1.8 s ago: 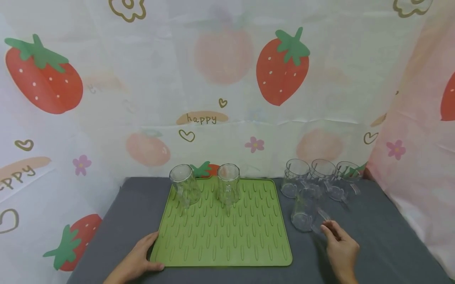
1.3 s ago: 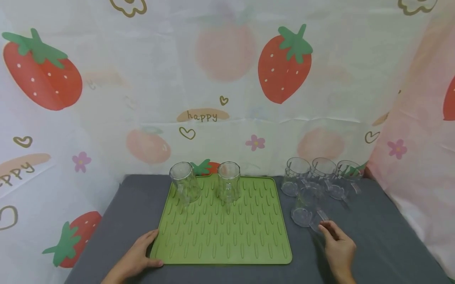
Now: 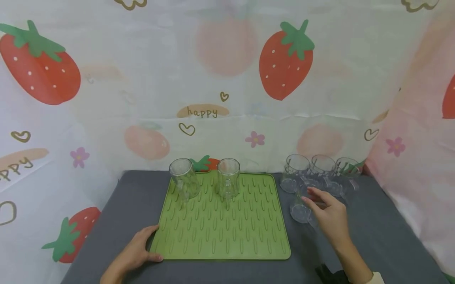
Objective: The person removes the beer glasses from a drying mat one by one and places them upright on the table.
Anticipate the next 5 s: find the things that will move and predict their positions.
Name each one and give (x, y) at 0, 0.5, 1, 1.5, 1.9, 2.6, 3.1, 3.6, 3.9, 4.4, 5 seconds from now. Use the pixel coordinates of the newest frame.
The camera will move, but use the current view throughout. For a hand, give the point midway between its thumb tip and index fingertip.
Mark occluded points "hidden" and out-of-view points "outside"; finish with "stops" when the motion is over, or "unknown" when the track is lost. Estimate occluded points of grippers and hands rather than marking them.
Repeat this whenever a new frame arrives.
clear beer mug with handle: (228, 177) (228, 177) (228, 177) (228, 177) (228, 178) (230, 178) (233, 179) (236, 179) (233, 180) (237, 181) (242, 186)
right hand: (297, 190) (264, 184) (237, 185) (223, 186) (221, 186) (226, 186) (234, 184) (237, 183) (239, 183) (243, 184) (252, 188)

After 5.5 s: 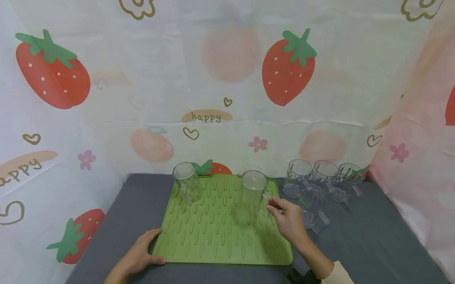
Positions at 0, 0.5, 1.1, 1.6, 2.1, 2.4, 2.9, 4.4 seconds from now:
clear beer mug with handle: (252, 196) (255, 197) (253, 196) (254, 195) (253, 195) (252, 194) (247, 192) (240, 195)

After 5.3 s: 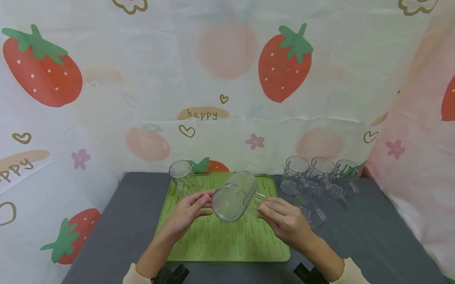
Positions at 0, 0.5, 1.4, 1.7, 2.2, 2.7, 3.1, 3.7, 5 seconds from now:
clear beer mug with handle: (235, 196) (232, 201) (229, 206) (227, 206) (226, 206) (225, 204) (224, 201) (224, 204) (227, 211)
left hand: (212, 189) (217, 190) (221, 192) (220, 192) (220, 194) (218, 193) (217, 193) (218, 194) (220, 204)
right hand: (252, 207) (250, 211) (247, 215) (245, 215) (244, 217) (244, 217) (243, 215) (248, 204) (251, 197)

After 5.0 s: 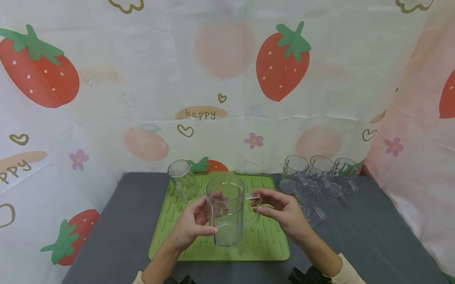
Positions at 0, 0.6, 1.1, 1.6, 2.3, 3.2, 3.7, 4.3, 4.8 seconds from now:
clear beer mug with handle: (226, 211) (227, 212) (228, 213) (228, 212) (238, 206) (268, 184) (287, 177) (308, 172) (325, 170)
left hand: (219, 203) (220, 205) (220, 205) (220, 205) (219, 202) (194, 203) (179, 209) (168, 217) (164, 223)
right hand: (250, 196) (251, 201) (251, 201) (252, 200) (261, 196) (289, 183) (306, 180) (324, 180) (337, 181)

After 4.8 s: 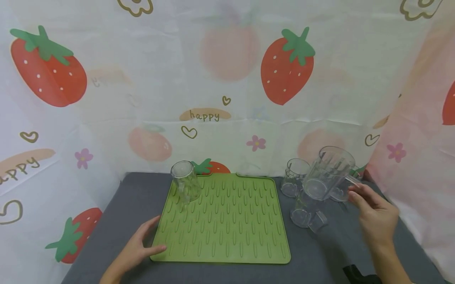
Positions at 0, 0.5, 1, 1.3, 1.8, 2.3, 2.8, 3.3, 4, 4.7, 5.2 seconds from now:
clear beer mug with handle: (328, 174) (343, 175) (352, 180) (352, 186) (347, 196) (338, 204) (335, 206) stops
left hand: (166, 223) (164, 231) (165, 235) stops
right hand: (340, 184) (351, 187) (359, 191) (359, 197) (353, 207) (343, 216) (338, 220) (337, 220) (347, 213) (309, 186) (263, 179)

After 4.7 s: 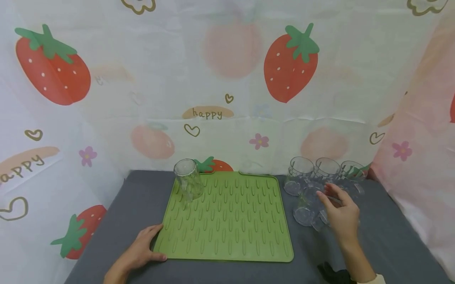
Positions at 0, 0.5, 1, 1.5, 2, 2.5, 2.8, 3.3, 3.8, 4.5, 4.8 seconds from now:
right hand: (312, 185) (266, 177) (232, 179) (207, 182) (190, 188) (182, 190) (181, 190) (183, 190) (189, 188) (194, 185) (194, 186)

